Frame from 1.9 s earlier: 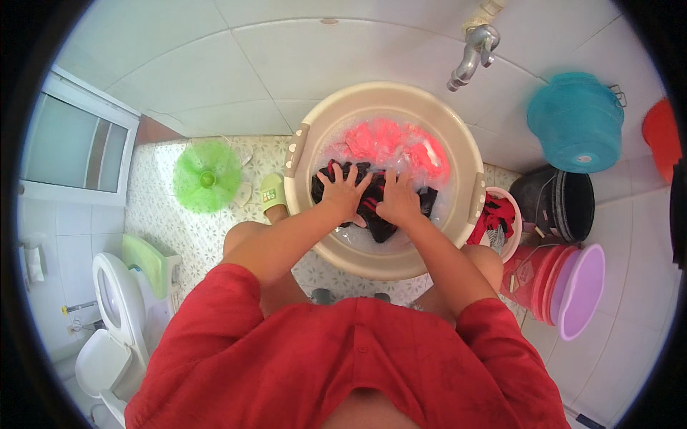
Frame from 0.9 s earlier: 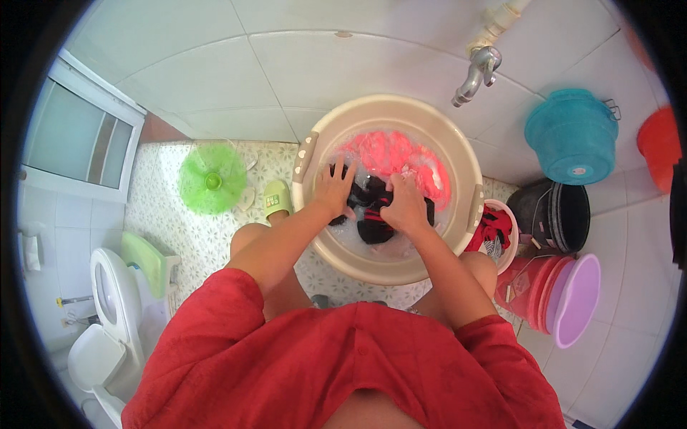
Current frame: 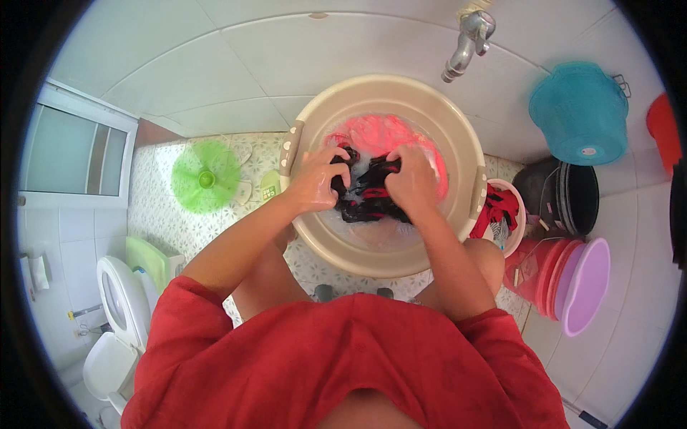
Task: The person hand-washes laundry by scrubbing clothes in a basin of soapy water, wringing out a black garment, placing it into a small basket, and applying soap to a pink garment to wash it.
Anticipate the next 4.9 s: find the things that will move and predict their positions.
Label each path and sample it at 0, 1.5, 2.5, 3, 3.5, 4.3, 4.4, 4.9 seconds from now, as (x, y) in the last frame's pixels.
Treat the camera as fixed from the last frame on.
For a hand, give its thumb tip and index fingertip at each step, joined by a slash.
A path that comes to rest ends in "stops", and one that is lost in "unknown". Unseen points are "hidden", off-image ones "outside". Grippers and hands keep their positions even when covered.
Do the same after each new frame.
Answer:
black garment with red stripe: (370, 191) (360, 157) (365, 73) (357, 119) (366, 168) (361, 153) (359, 142) (382, 146)
left hand: (335, 190)/(348, 175) (369, 196)/(353, 97) (385, 111)/(369, 77) (327, 74)/(316, 69) (355, 145)/(358, 138) (345, 123)/(342, 119) (349, 111)/(348, 105) (369, 138)/(382, 113)
right hand: (394, 170)/(392, 158) (363, 55)/(354, 56) outside (446, 144)/(436, 134) (414, 149)/(388, 132) (408, 148)/(397, 138) (408, 146)/(387, 136) (415, 136)/(360, 159)

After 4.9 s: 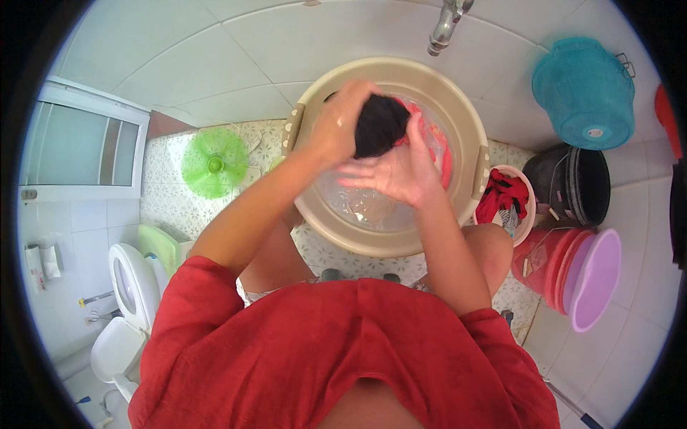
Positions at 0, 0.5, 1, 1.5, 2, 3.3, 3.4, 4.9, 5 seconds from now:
black garment with red stripe: (378, 124) (367, 130) (377, 138) (366, 138) (361, 142) (372, 130) (373, 128) (365, 154) (365, 154)
left hand: (365, 117)/(376, 91) (330, 140)/(341, 134) (328, 105)/(370, 109) (368, 114)/(363, 111) (370, 110)/(361, 107) (300, 122)/(345, 99) (293, 122)/(349, 94) (360, 134)/(355, 127) (358, 130)/(358, 122)
right hand: (412, 114)/(359, 140) (394, 126)/(350, 120) (419, 141)/(368, 136) (368, 143)/(361, 151) (377, 129)/(348, 148) (405, 129)/(368, 133) (404, 127)/(367, 134) (372, 157)/(366, 165) (374, 155)/(367, 164)

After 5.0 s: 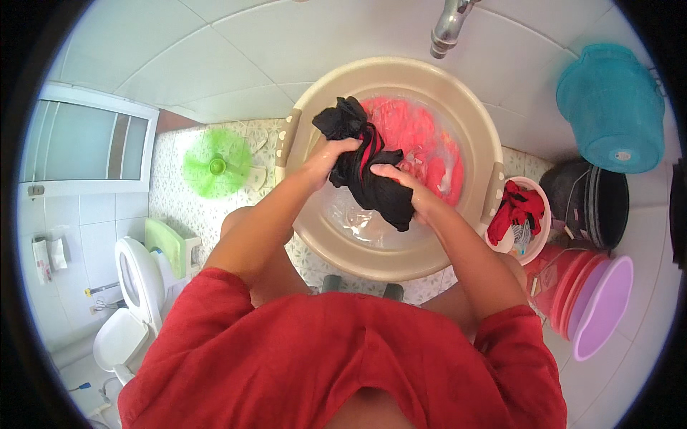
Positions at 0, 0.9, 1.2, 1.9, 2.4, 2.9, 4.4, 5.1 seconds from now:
black garment with red stripe: (365, 163) (373, 184) (375, 160) (378, 144) (347, 161) (350, 182) (381, 152) (376, 128)
left hand: (358, 136)/(360, 126) (363, 181)/(376, 142) (365, 142)/(355, 109) (374, 130)/(352, 113) (362, 134)/(367, 142) (371, 174)/(359, 165) (355, 111)/(379, 124) (345, 109)/(336, 94)
right hand: (373, 166)/(368, 174) (386, 172)/(373, 196) (405, 150)/(383, 171) (413, 130)/(410, 131) (355, 160)/(357, 146) (314, 230)/(321, 224) (404, 120)/(413, 112) (433, 96)/(434, 99)

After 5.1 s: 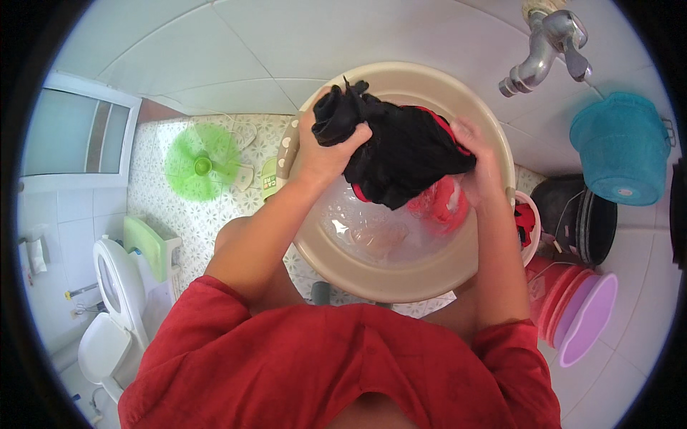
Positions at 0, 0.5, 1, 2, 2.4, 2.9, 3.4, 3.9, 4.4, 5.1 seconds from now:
black garment with red stripe: (395, 146) (387, 185) (393, 150) (404, 168) (412, 166) (395, 154) (398, 203) (398, 213) (393, 219) (393, 154)
left hand: (366, 123)/(356, 102) (397, 183)/(384, 140) (359, 111)/(370, 107) (399, 182)/(412, 144) (413, 180)/(424, 137) (378, 112)/(405, 123) (391, 197)/(394, 199) (379, 200)/(392, 201) (388, 154)/(406, 152) (365, 124)/(395, 122)
right hand: (460, 119)/(454, 117) (448, 140)/(401, 154) (454, 139)/(430, 136) (467, 133)/(416, 132) (464, 141)/(437, 130) (395, 159)/(412, 117) (331, 254)/(332, 239) (329, 258)/(331, 243) (366, 158)/(367, 152) (441, 128)/(412, 126)

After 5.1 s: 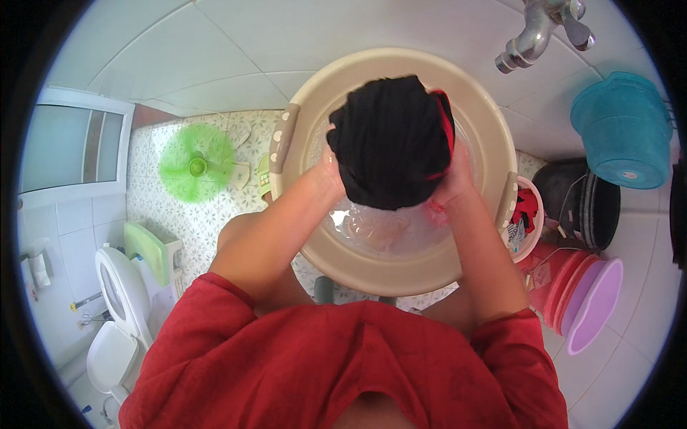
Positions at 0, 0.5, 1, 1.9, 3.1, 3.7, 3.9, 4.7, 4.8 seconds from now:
black garment with red stripe: (391, 142) (420, 199) (442, 195) (460, 177) (455, 181) (470, 165) (547, 216) (529, 215) (529, 215)
left hand: (360, 113)/(391, 109) (395, 138)/(419, 157) (412, 154)/(439, 163) (410, 136)/(446, 141) (398, 151)/(428, 148) (476, 192)/(466, 161) (566, 246)/(548, 195) (514, 247)/(517, 233) (516, 248)/(518, 235)
right hand: (439, 113)/(409, 112) (394, 145)/(379, 128) (409, 177)/(393, 152) (431, 147)/(437, 138) (427, 160)/(435, 150) (504, 153)/(476, 143) (554, 220)/(552, 196) (509, 239)/(529, 228) (509, 237)/(528, 227)

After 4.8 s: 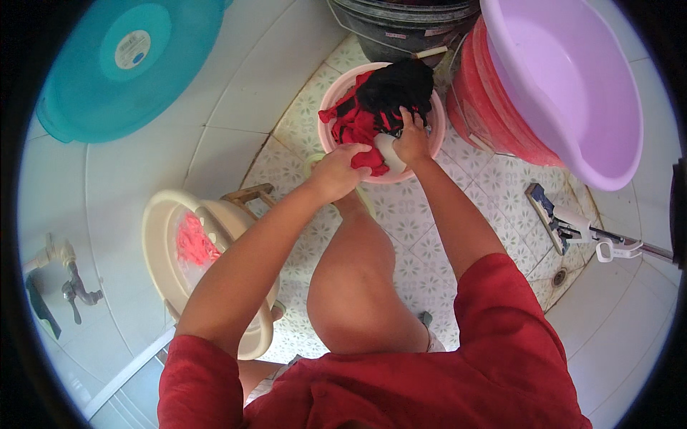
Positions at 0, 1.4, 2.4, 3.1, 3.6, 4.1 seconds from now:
black garment with red stripe: (396, 89) (390, 121) (292, 201) stops
pink patterned garment: (195, 241) (195, 241) (195, 241) (228, 217) (208, 243) (207, 248)
red garment with black trim: (353, 123) (333, 119) hidden hidden hidden hidden
left hand: (368, 170)/(367, 148) (355, 167)/(353, 141) (271, 314)/(262, 291) (240, 298)/(240, 289) (222, 284)/(208, 261) (207, 275)/(208, 263)
right hand: (399, 138)/(403, 103) (383, 127)/(400, 106) (262, 275)/(251, 263) (257, 228)/(252, 208) (220, 265)/(219, 249) (201, 260)/(205, 260)

